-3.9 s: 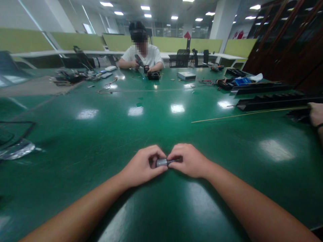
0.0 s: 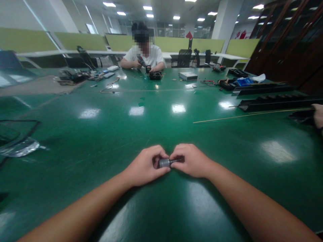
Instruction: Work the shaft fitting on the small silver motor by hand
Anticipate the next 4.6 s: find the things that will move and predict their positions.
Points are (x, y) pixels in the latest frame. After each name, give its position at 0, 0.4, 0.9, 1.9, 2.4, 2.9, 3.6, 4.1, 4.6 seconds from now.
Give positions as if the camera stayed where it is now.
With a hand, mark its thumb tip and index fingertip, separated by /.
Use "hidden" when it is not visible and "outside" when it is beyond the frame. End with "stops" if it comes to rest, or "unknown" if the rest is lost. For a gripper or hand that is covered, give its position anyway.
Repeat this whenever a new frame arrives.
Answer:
small dark shaft fitting ring: (171, 162) (172, 162) (172, 162) (188, 156) (180, 158) (170, 160) (171, 161) (172, 161) (179, 159)
right hand: (172, 165)/(170, 163) (175, 167)/(171, 162) (176, 166)/(171, 163) (191, 159)/(187, 158) (182, 162)/(179, 160) (170, 163)/(167, 161) (173, 163)/(170, 161) (175, 164)/(172, 162) (180, 162)/(179, 160)

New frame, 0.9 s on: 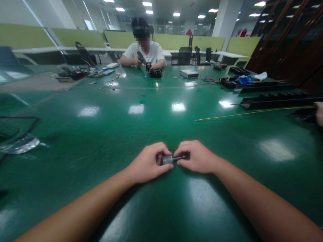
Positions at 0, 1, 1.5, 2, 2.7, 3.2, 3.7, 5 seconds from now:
small dark shaft fitting ring: (176, 159) (191, 153) (183, 155) (173, 156) (174, 157) (175, 158) (182, 155) (172, 160)
right hand: (179, 162)/(174, 159) (194, 156)/(190, 154) (185, 158)/(182, 156) (173, 159)/(170, 157) (176, 160)/(173, 158) (178, 161)/(175, 158) (183, 159)/(182, 157) (172, 164)/(170, 162)

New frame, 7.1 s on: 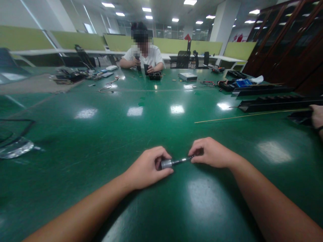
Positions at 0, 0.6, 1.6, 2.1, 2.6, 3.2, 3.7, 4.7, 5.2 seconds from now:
small dark shaft fitting ring: (191, 158) (182, 161) (173, 163) (174, 163) (182, 161) (190, 158) (187, 160) (176, 162) (181, 161)
right hand: (192, 161)/(189, 159) (183, 163)/(182, 161) (174, 166)/(172, 164) (177, 166)/(174, 164) (184, 164)/(182, 162) (192, 162)/(190, 159) (187, 164)/(186, 161) (178, 165)/(175, 162) (183, 164)/(180, 161)

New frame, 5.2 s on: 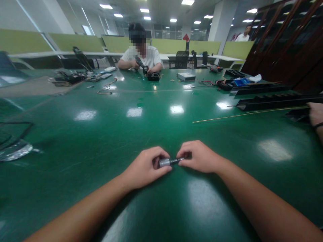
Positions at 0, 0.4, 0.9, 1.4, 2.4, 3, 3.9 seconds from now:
small dark shaft fitting ring: (178, 160) (186, 158) (188, 157) (170, 161) (173, 162) (184, 159) (186, 159)
right hand: (180, 164)/(178, 161) (188, 161)/(185, 158) (189, 161)/(188, 158) (171, 165)/(170, 164) (175, 166)/(172, 163) (186, 163)/(183, 159) (187, 163)/(185, 160)

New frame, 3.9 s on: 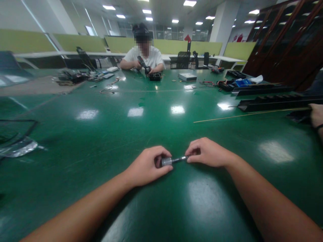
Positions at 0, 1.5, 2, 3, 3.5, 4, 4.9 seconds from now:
small dark shaft fitting ring: (187, 157) (181, 159) (188, 156) (191, 157) (174, 162) stops
right hand: (188, 161)/(186, 159) (182, 162)/(181, 160) (189, 160)/(187, 157) (192, 161)/(191, 157) (176, 164)/(174, 162) (174, 164)/(172, 163) (178, 165)/(174, 163)

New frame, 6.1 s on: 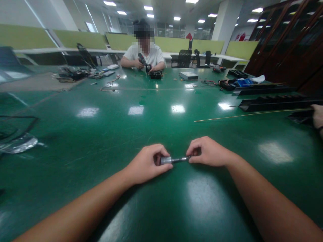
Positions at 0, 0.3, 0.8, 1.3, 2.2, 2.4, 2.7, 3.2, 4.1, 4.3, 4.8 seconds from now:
small dark shaft fitting ring: (188, 158) (192, 157) (191, 157) (190, 157) (173, 160) (173, 159) (173, 160) (177, 160) (187, 157) (191, 156) (181, 159)
right hand: (191, 162)/(188, 159) (194, 161)/(191, 158) (193, 160)/(190, 158) (192, 160)/(189, 158) (174, 163)/(172, 161) (174, 163)/(172, 161) (175, 164)/(173, 162) (180, 163)/(176, 161) (190, 160)/(187, 158) (193, 159)/(190, 157) (181, 163)/(179, 161)

